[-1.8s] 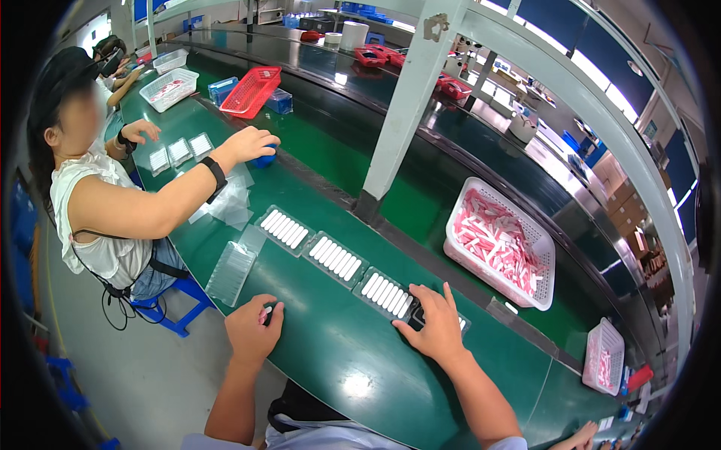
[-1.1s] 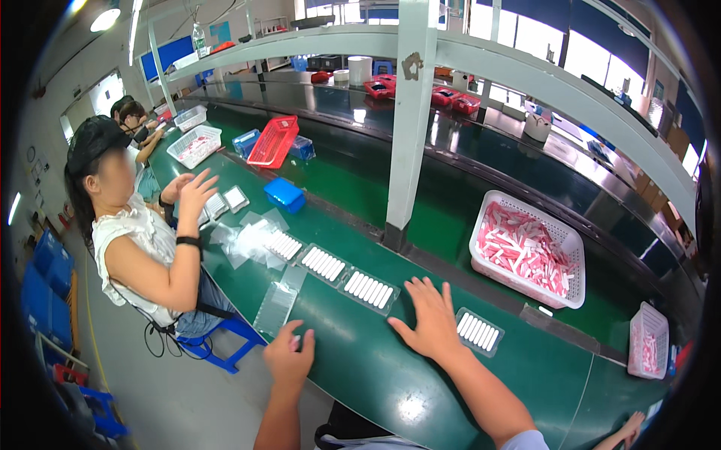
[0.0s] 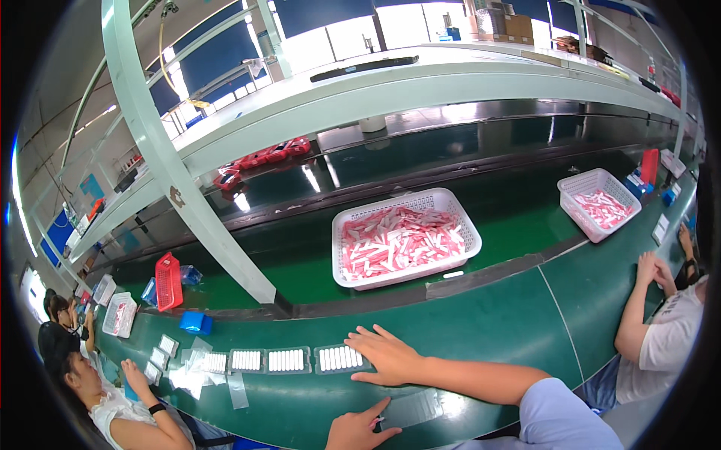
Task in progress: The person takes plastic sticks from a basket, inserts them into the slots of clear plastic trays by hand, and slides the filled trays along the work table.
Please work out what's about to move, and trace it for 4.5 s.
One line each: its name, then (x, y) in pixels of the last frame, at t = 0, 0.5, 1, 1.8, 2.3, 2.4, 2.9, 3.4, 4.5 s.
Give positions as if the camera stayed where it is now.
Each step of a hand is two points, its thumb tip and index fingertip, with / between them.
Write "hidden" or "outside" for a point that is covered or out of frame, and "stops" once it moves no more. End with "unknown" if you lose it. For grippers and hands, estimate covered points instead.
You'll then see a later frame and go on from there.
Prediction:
clear slotted plastic tray: (410, 409) (430, 385) stops
bunch of pink and white sticks: (376, 423) (381, 367) (390, 374) (393, 378) (394, 379) (395, 378) (401, 389) (389, 388) (388, 375)
left hand: (397, 431)/(386, 400) (404, 372)/(410, 360) (402, 374)/(416, 363) (406, 377)/(410, 353) (406, 374)/(419, 386) (407, 374)/(415, 390) (412, 389)/(421, 404) (399, 386)/(413, 404) (399, 370)/(417, 369)
right hand: (358, 377)/(352, 342) (437, 389)/(433, 359) (413, 368)/(406, 347) (409, 372)/(406, 369) (410, 370)/(405, 365) (410, 371)/(404, 365) (409, 384)/(407, 382) (406, 386)/(405, 383) (412, 362)/(406, 360)

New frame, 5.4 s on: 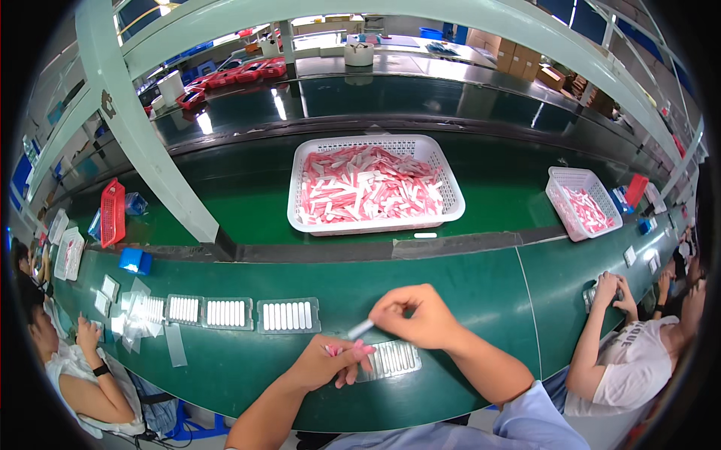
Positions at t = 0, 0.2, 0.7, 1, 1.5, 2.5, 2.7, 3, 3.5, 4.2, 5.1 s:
bunch of pink and white sticks: (345, 350) (338, 341) (348, 350) (348, 348) (357, 362) (340, 424) (339, 422) (325, 409) (325, 401) (324, 395) (330, 391)
pink and white plastic stick: (360, 328) (362, 335) (359, 347) (362, 348) (371, 360) (394, 347) (387, 345) (360, 363) stops
left hand: (367, 351)/(374, 362) (347, 333)/(365, 345) (364, 350)/(378, 356) (364, 348)/(378, 358) (374, 370)/(381, 380) (357, 420)/(369, 415) (354, 418)/(367, 416) (337, 409)/(350, 399) (345, 399)/(350, 391) (338, 393)/(344, 387) (348, 392)/(355, 384)
right hand: (373, 333)/(370, 329) (384, 333)/(375, 329) (378, 345)/(371, 347) (381, 340)/(372, 344) (384, 361)/(385, 354) (411, 337)/(405, 338) (399, 343)/(398, 340) (372, 385)/(369, 370) (364, 386)/(359, 369) (386, 359)/(383, 357) (385, 351)/(389, 350)

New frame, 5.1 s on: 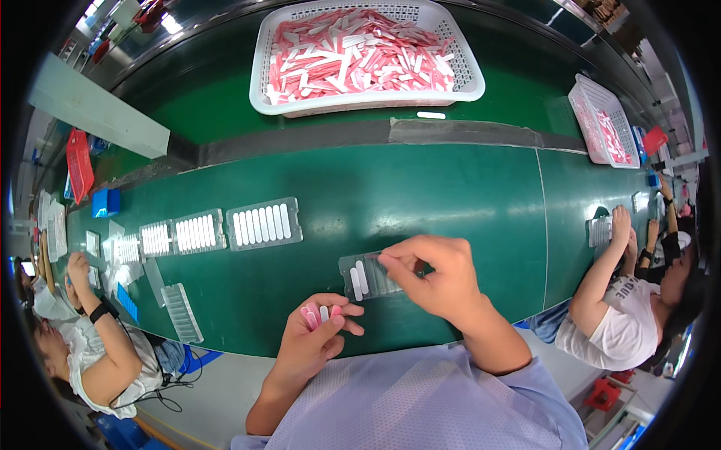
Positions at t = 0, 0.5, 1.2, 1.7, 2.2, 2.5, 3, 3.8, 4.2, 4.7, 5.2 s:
bunch of pink and white sticks: (320, 315) (322, 318) (340, 313) (313, 307) (333, 326) (339, 330) (325, 317) (315, 305) (325, 308) (355, 315) (365, 315)
pink and white plastic stick: (384, 259) (371, 275) stops
pink and white plastic stick: hidden hidden hidden hidden hidden hidden (388, 284) (399, 271) (385, 267) hidden hidden
pink and white plastic stick: hidden hidden hidden hidden hidden hidden hidden (316, 293) (331, 298) (370, 310) (380, 312)
left hand: (339, 316)/(347, 303) (341, 317)/(352, 304) (344, 304)/(357, 285) (322, 306)/(338, 283) (350, 329)/(367, 300) (357, 331)/(361, 288) (344, 321)/(357, 303) (323, 299)/(331, 299) (333, 309)/(347, 292) (367, 321)/(386, 316) (382, 317)/(398, 316)
right hand: (383, 268)/(387, 267) (373, 302)/(374, 277) (395, 278)/(393, 276) (385, 271)/(379, 234) (358, 325)/(361, 309) (363, 327)/(370, 318) (404, 268)/(400, 271) (409, 263)/(410, 260) (387, 266)/(394, 241) (378, 297)/(382, 295) (391, 310)/(393, 303)

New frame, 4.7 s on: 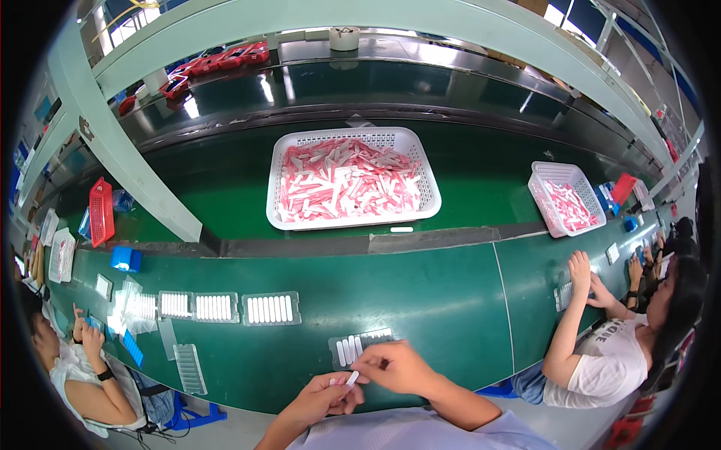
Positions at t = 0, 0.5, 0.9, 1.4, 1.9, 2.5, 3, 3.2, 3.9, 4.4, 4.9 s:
bunch of pink and white sticks: (340, 382) (349, 383) (334, 377) (352, 370) (359, 371) (360, 374) (351, 374) (349, 373) (334, 379) (329, 380) (328, 377)
pink and white plastic stick: (353, 378) (361, 380) (379, 346) (387, 338) (386, 336) (379, 336) (383, 343) (380, 343) (375, 344) stops
pink and white plastic stick: hidden hidden hidden hidden hidden hidden hidden hidden hidden (356, 378) (383, 338)
left hand: (351, 387)/(367, 384) (363, 384)/(377, 384) (347, 377)/(360, 376) (355, 370)/(359, 353) (364, 370)/(363, 354) (364, 374)/(365, 359) (357, 370)/(360, 354) (356, 368)/(361, 354) (343, 384)/(354, 354) (340, 389)/(349, 360) (340, 376)/(353, 370)
right hand: (358, 366)/(361, 366) (369, 377)/(371, 372) (395, 348)/(392, 345) (403, 340)/(403, 332) (401, 337)/(401, 334) (391, 338)/(391, 337) (391, 334)/(394, 336) (380, 346)/(382, 342) (363, 374)/(364, 361) (366, 375)/(366, 371) (397, 337)/(393, 336)

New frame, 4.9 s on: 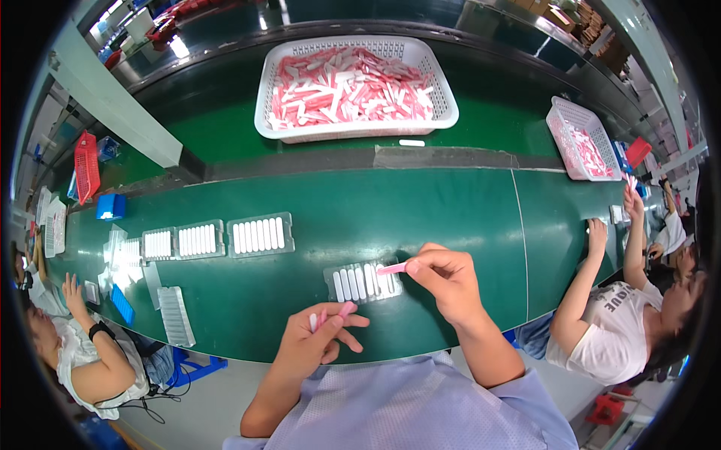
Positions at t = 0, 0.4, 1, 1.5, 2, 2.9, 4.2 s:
clear slotted plastic tray: (363, 281) (363, 281) (363, 281) (363, 281) (363, 281) (339, 243) (294, 227)
clear slotted plastic tray: (176, 318) (176, 318) (176, 318) (176, 318) (176, 318) (180, 315) (346, 317)
clear slotted plastic tray: (175, 315) (175, 315) (175, 315) (175, 315) (175, 315) (178, 311) (311, 286)
bunch of pink and white sticks: (327, 317) (309, 315) (331, 317) (319, 308) (366, 317) (178, 332) (294, 305)
pink and white plastic stick: (392, 269) (389, 268) (309, 224) stops
left hand: (340, 316)/(355, 308) (321, 311)/(335, 307) (347, 316)/(362, 309) (343, 304)/(346, 292) (373, 317)/(372, 293) (202, 329)/(168, 323) (324, 321)/(288, 300)
right hand: (408, 268)/(403, 267) (404, 279)/(399, 273) (375, 313)/(371, 293) (399, 303)/(397, 291) (393, 304)/(386, 268) (369, 262)/(356, 237) (377, 326)/(366, 281)

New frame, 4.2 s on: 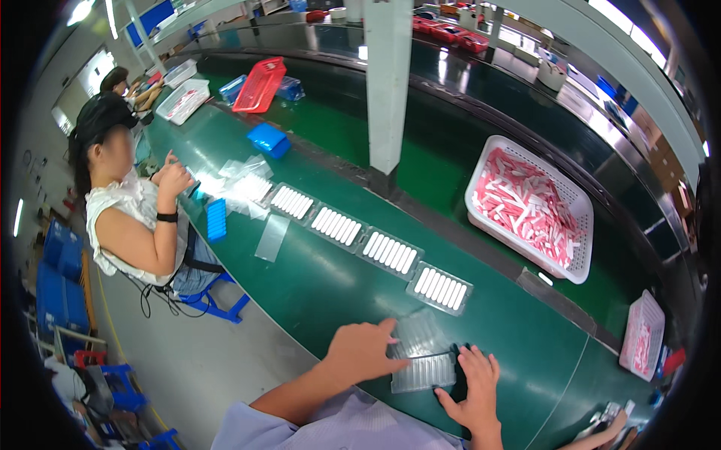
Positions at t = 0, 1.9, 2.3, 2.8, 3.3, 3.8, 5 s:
clear slotted plastic tray: (424, 372) (488, 375) (499, 376) (514, 368) stops
clear slotted plastic tray: (419, 335) (431, 359) (450, 358) (470, 349) stops
bunch of pink and white sticks: (392, 340) (423, 359) (448, 349) (427, 355) (410, 366) (395, 350) (413, 364)
pink and white plastic stick: hidden hidden hidden hidden (426, 367) (449, 349) (452, 344)
left hand: (406, 366)/(389, 332) (408, 371)/(435, 352) (440, 378)/(453, 345) (435, 360)/(453, 357) (422, 370)/(437, 369) (400, 360)/(424, 346) (426, 363)/(441, 369)
right hand: (437, 393)/(462, 357) (480, 400)/(507, 362) (497, 398)/(524, 359) (499, 392)/(524, 360) (443, 368)/(448, 354) (447, 367)/(458, 354) (444, 367)/(447, 358)

